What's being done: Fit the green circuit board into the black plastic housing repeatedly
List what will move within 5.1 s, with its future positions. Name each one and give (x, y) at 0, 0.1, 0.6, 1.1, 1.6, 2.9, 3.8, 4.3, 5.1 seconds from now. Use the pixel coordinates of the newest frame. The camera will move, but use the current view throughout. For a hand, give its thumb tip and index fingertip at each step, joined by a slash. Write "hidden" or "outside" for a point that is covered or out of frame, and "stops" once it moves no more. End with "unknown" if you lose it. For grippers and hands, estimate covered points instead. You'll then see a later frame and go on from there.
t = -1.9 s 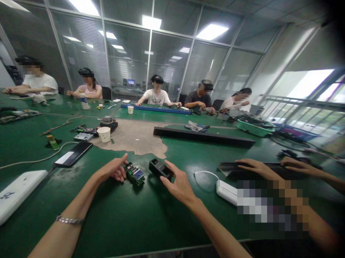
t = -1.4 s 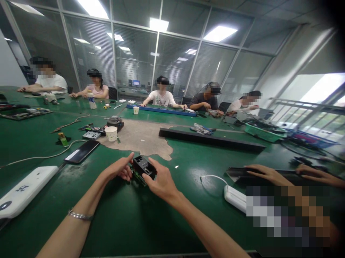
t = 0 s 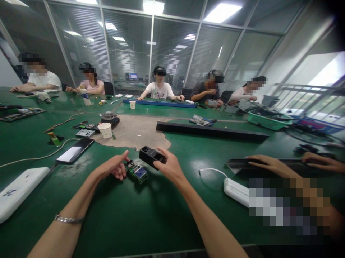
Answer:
black plastic housing: (152, 157) (155, 159) (156, 164) (141, 162) (132, 163) (131, 167) (161, 167) (162, 168) (134, 161)
right hand: (156, 162)/(156, 148) (159, 164)/(158, 151) (161, 169)/(158, 156) (143, 164)/(145, 150) (135, 169)/(136, 156) (130, 176)/(138, 166) (164, 172)/(166, 159) (164, 175)/(167, 159) (136, 167)/(137, 158)

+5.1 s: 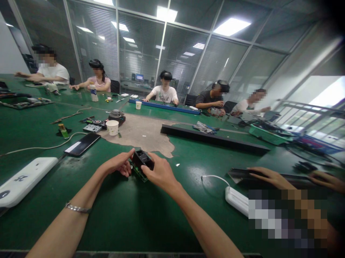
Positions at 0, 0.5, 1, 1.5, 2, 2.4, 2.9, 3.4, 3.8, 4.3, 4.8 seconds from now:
black plastic housing: (143, 160) (140, 167) (139, 166) (151, 157) (165, 170) (165, 171) (146, 162) (141, 162) (141, 164) (141, 166) (149, 155)
right hand: (145, 166)/(146, 157) (139, 177)/(146, 166) (141, 172)/(146, 167) (153, 160)/(153, 152) (168, 175)/(170, 163) (170, 177)/(170, 164) (148, 165)/(149, 154) (143, 170)/(146, 162) (140, 171)/(146, 162) (142, 173)/(145, 165) (151, 160)/(152, 154)

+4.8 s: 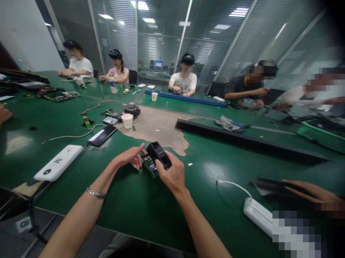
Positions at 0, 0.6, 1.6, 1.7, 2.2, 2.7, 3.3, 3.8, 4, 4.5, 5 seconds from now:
black plastic housing: (158, 155) (176, 169) (151, 158) (151, 159) (152, 164) (157, 158) (177, 170) (160, 158) (159, 153) (151, 161) (148, 165)
left hand: (144, 146)/(146, 156) (148, 148)/(147, 154) (145, 146)/(147, 155) (145, 147)/(146, 153) (148, 152)/(146, 157) (145, 145)/(147, 153) (147, 149)/(148, 155) (146, 147)/(148, 154) (145, 147)/(148, 153) (143, 146)/(146, 152) (144, 148)/(146, 154)
right hand: (160, 160)/(162, 153) (177, 175)/(182, 162) (152, 164)/(156, 154) (151, 165)/(155, 156) (150, 171)/(156, 158) (160, 163)/(162, 154) (177, 177)/(184, 164) (162, 166)/(165, 153) (160, 160)/(165, 147) (150, 170)/(156, 156) (148, 174)/(155, 161)

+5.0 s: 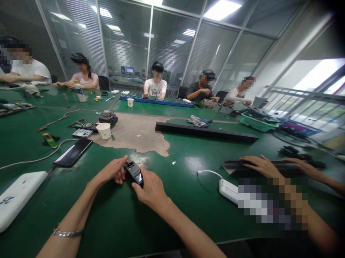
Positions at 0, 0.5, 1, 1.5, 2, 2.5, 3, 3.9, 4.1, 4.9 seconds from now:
black plastic housing: (134, 173) (144, 158) (157, 169) (155, 166) (133, 166) (132, 172) (132, 172) (155, 168) (154, 171) (153, 163)
left hand: (128, 157)/(130, 162) (126, 155)/(129, 160) (127, 156)/(130, 161) (127, 155)/(130, 161) (126, 155)/(129, 161) (126, 156)/(130, 160) (127, 156)/(130, 161) (128, 158)/(130, 162) (129, 159)/(130, 164) (129, 160)/(129, 171)
right hand: (135, 184)/(140, 168) (144, 167)/(146, 157) (156, 179)/(163, 163) (157, 175)/(161, 161) (134, 175)/(137, 161) (132, 183)/(137, 163) (133, 181)/(137, 164) (155, 175)/(161, 160) (153, 179)/(159, 162) (158, 172)/(158, 160)

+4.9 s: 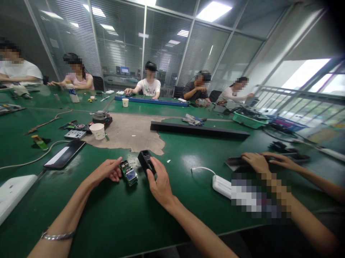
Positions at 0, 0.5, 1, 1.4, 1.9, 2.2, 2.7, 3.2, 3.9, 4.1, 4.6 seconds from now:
black plastic housing: (147, 162) (124, 169) (128, 172) (129, 171) (144, 159) (149, 166) (149, 167) (150, 167) (131, 165) (130, 168) (130, 170)
green circuit board: (129, 173) (120, 172) (124, 172) (126, 173) (130, 173) (130, 173) (130, 173) (131, 173) hidden hidden hidden
left hand: (122, 159)/(123, 171) (118, 156)/(123, 162) (118, 170)/(122, 163) (122, 171)/(124, 165) (123, 169)/(124, 167) (124, 169)/(124, 167) (124, 168)/(124, 168) (127, 168)/(125, 168) (124, 169)/(123, 169) (124, 169)/(122, 168) (123, 168)/(121, 164)
right hand: (151, 171)/(151, 158) (125, 179)/(128, 162) (125, 184)/(134, 159) (127, 182)/(135, 174) (145, 167)/(148, 165) (150, 173)/(152, 169) (149, 175)/(154, 167) (151, 175)/(154, 168) (130, 173)/(136, 170) (129, 176)/(135, 172) (127, 181)/(135, 173)

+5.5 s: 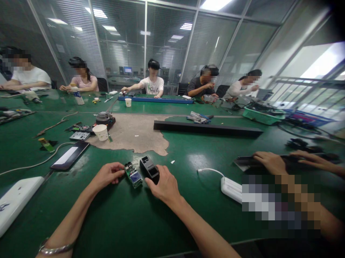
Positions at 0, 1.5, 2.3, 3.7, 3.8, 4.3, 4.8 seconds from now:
black plastic housing: (149, 169) (131, 174) (146, 159) (135, 165) (134, 166) (132, 171) (132, 164)
right hand: (149, 178)/(155, 167) (131, 185)/(138, 170) (148, 166)/(151, 159) (137, 172)/(140, 168) (135, 173)/(139, 167) (131, 183)/(139, 171) (134, 171)/(139, 169)

